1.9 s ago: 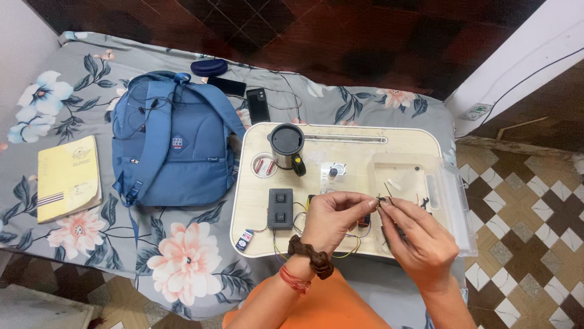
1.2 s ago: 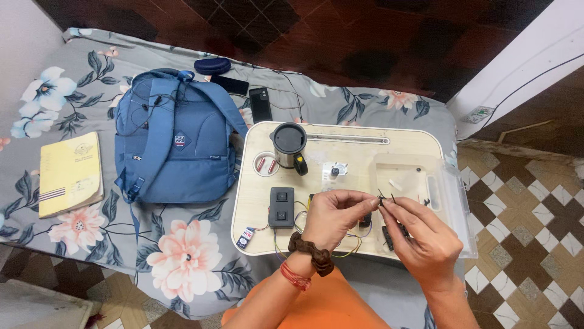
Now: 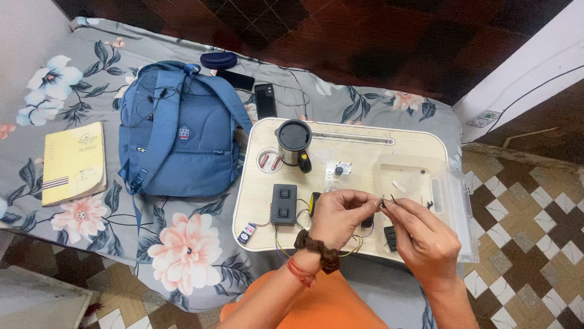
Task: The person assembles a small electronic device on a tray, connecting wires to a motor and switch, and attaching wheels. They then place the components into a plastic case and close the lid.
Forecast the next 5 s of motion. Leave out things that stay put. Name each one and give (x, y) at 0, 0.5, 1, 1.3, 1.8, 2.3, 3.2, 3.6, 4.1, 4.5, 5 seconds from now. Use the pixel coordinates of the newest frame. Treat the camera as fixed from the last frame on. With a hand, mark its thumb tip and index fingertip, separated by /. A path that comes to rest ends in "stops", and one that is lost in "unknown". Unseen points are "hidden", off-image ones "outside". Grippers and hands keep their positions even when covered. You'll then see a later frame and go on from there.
small black switch with red lead: (381, 203) (364, 183) (350, 186) (347, 189) (347, 194) (348, 192) (351, 187) stops
short black wire: (393, 199) (374, 185) (355, 198) (352, 205) (349, 208) (349, 208) (362, 202) (379, 226) (363, 271) (355, 299) (363, 292)
left hand: (375, 202)/(377, 202) (359, 182)/(357, 189) (345, 187)/(343, 192) (343, 189)/(337, 195) (341, 195)/(335, 195) (335, 191)/(332, 192) (315, 200)/(313, 195) (318, 206)/(315, 200) (324, 204)/(325, 202) (341, 195)/(341, 192) (345, 195)/(345, 188)
right hand: (393, 212)/(393, 204) (372, 186)/(371, 179) (356, 186)/(353, 183) (354, 188)/(352, 186) (352, 191)/(352, 188) (352, 191)/(352, 190) (366, 190)/(362, 186) (382, 217)/(382, 209) (369, 265)/(367, 257) (363, 295)/(362, 288) (377, 285)/(376, 277)

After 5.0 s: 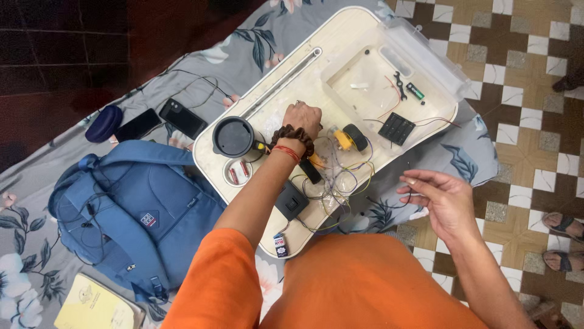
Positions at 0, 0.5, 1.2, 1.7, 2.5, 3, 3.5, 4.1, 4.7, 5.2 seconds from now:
left hand: (318, 125)/(313, 120) (316, 116)/(313, 116) (315, 154)/(318, 157) (313, 160)/(316, 162) (316, 157)/(316, 157) (309, 161)/(310, 159) (306, 162)/(311, 160) (310, 165)/(309, 160) stops

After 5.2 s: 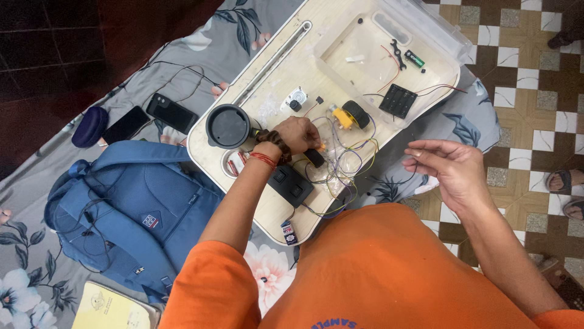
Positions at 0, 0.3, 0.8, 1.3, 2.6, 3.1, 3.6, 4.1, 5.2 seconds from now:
short black wire: (414, 169) (406, 151) (374, 123) (351, 118) (338, 118) (336, 117) (336, 117) (335, 117) (332, 140)
right hand: (418, 151)/(412, 145) (405, 140)/(409, 133) (379, 109)/(379, 106) (352, 106)/(355, 104) (337, 106)/(341, 106) (337, 105)/(340, 105) (335, 105)/(338, 104) (335, 106)/(338, 105) (340, 138)/(337, 132)

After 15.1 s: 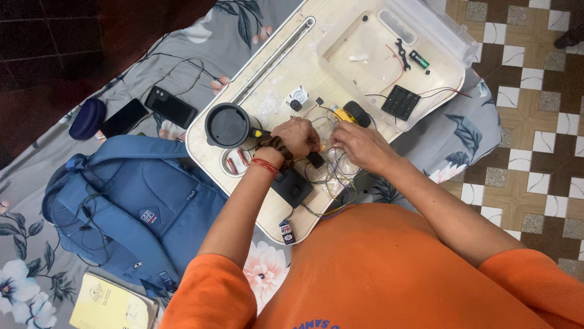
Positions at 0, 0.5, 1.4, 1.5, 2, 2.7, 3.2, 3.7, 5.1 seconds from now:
short black wire: (332, 153) (332, 152) (332, 152) (333, 152) (332, 151) (332, 151) (336, 150) (353, 152) hidden
left hand: (313, 149)/(315, 148) (312, 149)/(316, 148) (313, 149)/(318, 147) (314, 150)/(318, 147) (314, 148)/(320, 146) (316, 149)/(319, 147) (317, 146)/(319, 145) (318, 149)/(318, 145) (419, 132)/(419, 122)
right hand: (336, 145)/(336, 142) (336, 145)/(336, 142) (338, 145)/(337, 142) (337, 145)/(337, 142) (336, 145)/(338, 142) (336, 145)/(338, 142) (340, 148)/(343, 144) (367, 156)/(360, 151) (419, 67)/(411, 57)

